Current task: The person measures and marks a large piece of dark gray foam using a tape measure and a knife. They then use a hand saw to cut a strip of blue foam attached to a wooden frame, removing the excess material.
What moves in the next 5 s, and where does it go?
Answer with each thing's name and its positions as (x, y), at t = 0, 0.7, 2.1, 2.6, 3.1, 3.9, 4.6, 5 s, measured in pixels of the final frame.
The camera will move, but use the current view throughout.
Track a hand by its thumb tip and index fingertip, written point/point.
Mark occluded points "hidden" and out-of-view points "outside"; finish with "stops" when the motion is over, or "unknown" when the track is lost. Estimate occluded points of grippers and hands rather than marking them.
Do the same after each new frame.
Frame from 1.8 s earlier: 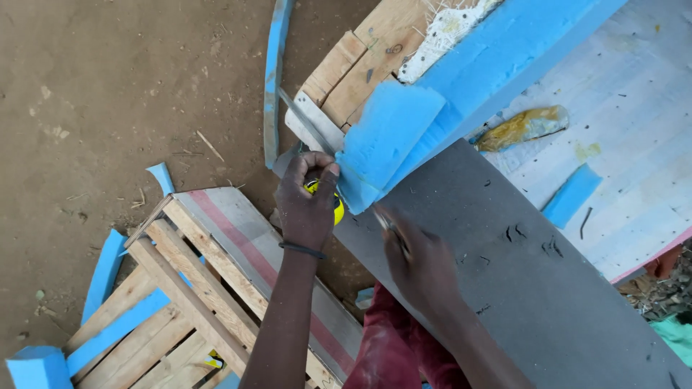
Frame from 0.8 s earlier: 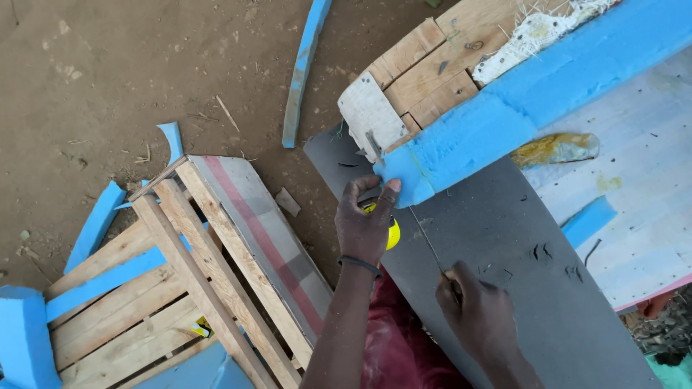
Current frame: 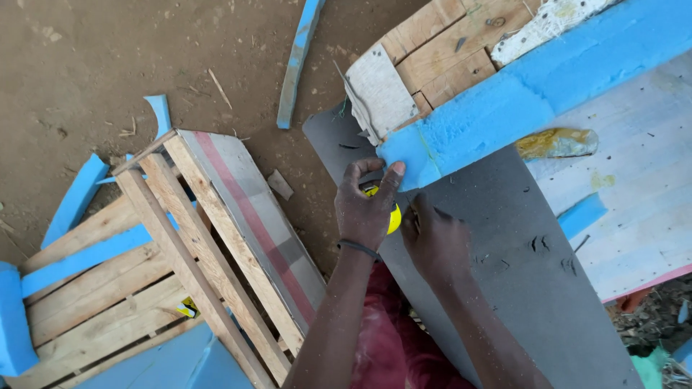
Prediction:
long thin metal knife: (376, 140) (414, 206) hidden (657, 276) (508, 118) (491, 101) (485, 152) (474, 179)
yellow tape measure: (386, 212) (390, 219) (391, 279) (469, 265) (422, 89) (441, 82) stops
curved jagged blue foam slice: (467, 130) (463, 133) (399, 184) (536, 268) (631, 216) (558, 162) stops
small thin blue foam slice: hidden hidden hidden hidden hidden hidden (508, 104) (494, 114)
left hand: (401, 163)/(381, 165) (397, 173)/(383, 171) (386, 236)/(370, 232) (504, 259)/(477, 224) (441, 99)/(443, 84) (457, 91)/(456, 87) (453, 85)/(453, 86) (455, 82)/(457, 81)
right hand: (413, 216)/(416, 221) (432, 246)/(440, 261) unknown

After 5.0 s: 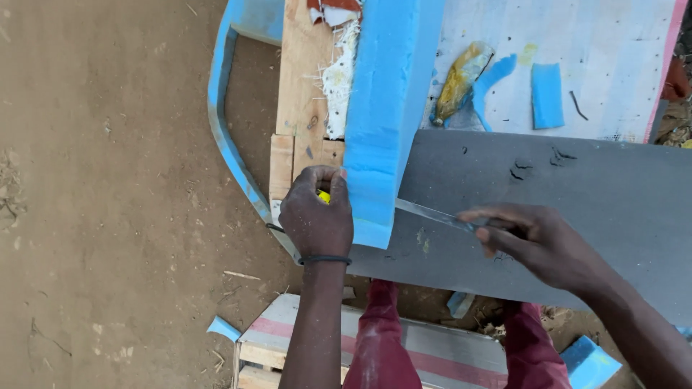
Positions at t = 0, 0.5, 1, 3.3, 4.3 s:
long thin metal knife: (416, 210) (412, 221) (426, 259) hidden (346, 114)
yellow tape measure: (323, 197) (317, 200) (309, 198) (476, 209) (476, 209)
small thin blue foam slice: (370, 184) (367, 192) (360, 185) (508, 222) (508, 222)
left hand: (337, 176)/(338, 175) (334, 173)/(335, 174) (328, 170)/(330, 173) (412, 117)/(421, 121) (425, 116)/(426, 116)
right hand: (475, 226)/(457, 208) (480, 245)/(463, 226) (506, 287)/(488, 272) unknown

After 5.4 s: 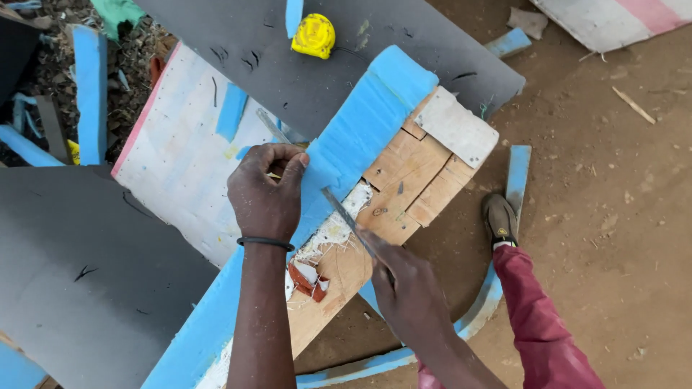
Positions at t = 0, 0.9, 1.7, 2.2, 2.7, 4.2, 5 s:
long thin metal knife: (330, 198) (321, 228) (292, 230) (283, 243) (298, 271) (285, 306) (274, 327)
left hand: (303, 158)/(301, 158) (279, 197)/(275, 197) (266, 204)/(265, 203) (258, 230)/(255, 227) (251, 232)/(247, 229) (226, 276)/(225, 273) (212, 300)/(209, 296)
right hand: (380, 269)/(363, 236) (372, 295)/(356, 263) (347, 301)/(334, 269) (340, 320)/(330, 285) (350, 341)/(337, 304) (339, 382)/(329, 347) outside/(314, 363)

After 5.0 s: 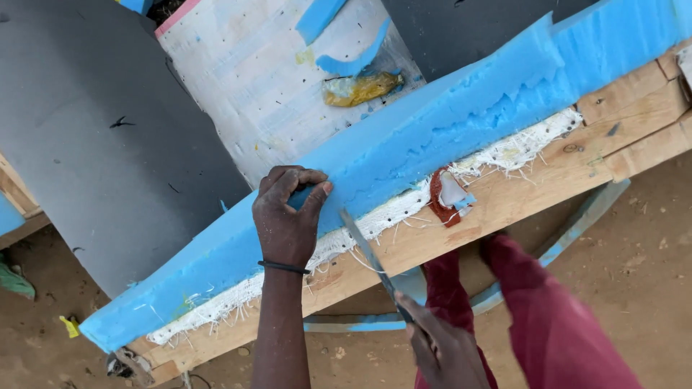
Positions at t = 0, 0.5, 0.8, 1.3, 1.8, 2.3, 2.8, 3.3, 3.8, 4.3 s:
long thin metal knife: (360, 240) (352, 251) (336, 240) (336, 262) (317, 261) (301, 273) (296, 278) (285, 275) (280, 278) (270, 280)
left hand: (325, 184)/(322, 180) (323, 183)/(319, 177) (299, 204)/(291, 192) (296, 204)/(294, 205) (273, 221)/(270, 211) (271, 223)/(266, 212) (251, 238)/(247, 227) (245, 241)/(243, 228) (236, 248)/(231, 235) (235, 250)/(228, 235)
right hand: (410, 324)/(400, 288) (408, 332)/(395, 301) (386, 317)/(373, 283) (378, 334)/(367, 299) (346, 347)/(345, 312) (328, 356)/(329, 321) (321, 365)/(319, 332) (308, 362)/(307, 330) (304, 364)/(303, 331) (294, 363)/(294, 331)

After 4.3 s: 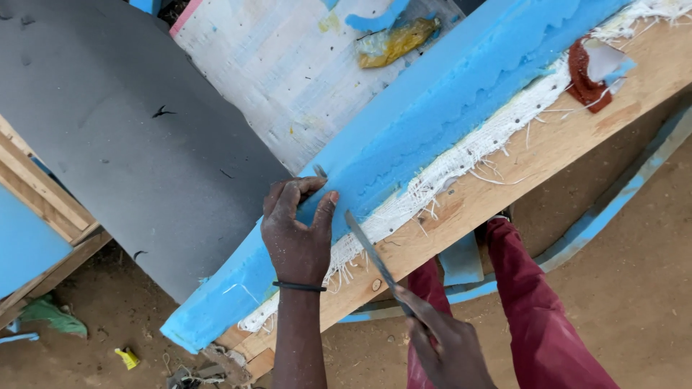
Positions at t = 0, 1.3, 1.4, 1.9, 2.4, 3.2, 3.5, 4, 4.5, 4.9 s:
long thin metal knife: (362, 238) (355, 270) (359, 272) (352, 270) (345, 277) (322, 287) (305, 269) (303, 281) (309, 304) (295, 293)
left hand: (333, 196)/(321, 181) (305, 220)/(291, 207) (294, 232)/(283, 220) (290, 231)/(284, 223) (293, 230)/(283, 221) (282, 241)/(271, 227) (264, 253)/(261, 240) (268, 251)/(261, 240) (269, 246)/(258, 238) (262, 258)/(247, 248)
right hand: (412, 322)/(404, 287) (405, 349)/(394, 317) (407, 351)/(395, 322) (397, 351)/(387, 317) (384, 350)/(373, 317) (350, 356)/(348, 321) (328, 340)/(330, 306) (330, 355)/(332, 319) outside/(349, 346) (321, 370)/(326, 325)

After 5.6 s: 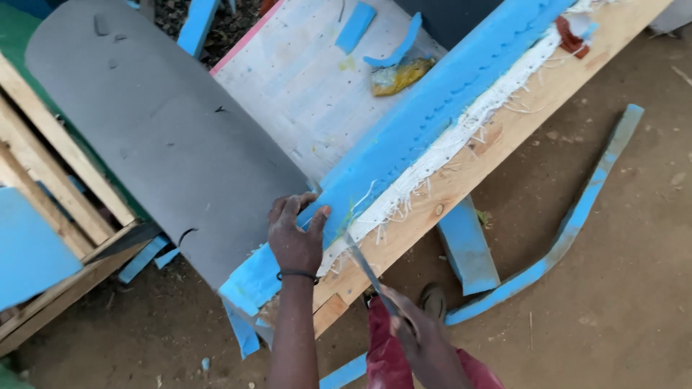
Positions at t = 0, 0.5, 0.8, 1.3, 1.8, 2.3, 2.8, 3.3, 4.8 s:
long thin metal knife: (357, 254) (350, 256) (339, 252) (325, 251) (314, 257) (302, 260) (291, 269) (283, 271) (264, 292)
left hand: (324, 207)/(314, 196) (323, 205)/(315, 199) (318, 205)/(311, 197) (296, 223)/(292, 218) (292, 224)/(290, 218) (273, 242)/(273, 238) (270, 246)/(269, 238) (257, 260)/(254, 254) (239, 269)/(241, 272)
right hand: (390, 315)/(383, 285) (385, 321)/(377, 288) (373, 316)/(364, 284) (364, 319)/(355, 286) (355, 323)/(347, 292) (342, 327)/(333, 296) (328, 331)/(323, 298) (328, 338)/(319, 307) (310, 355)/(296, 326)

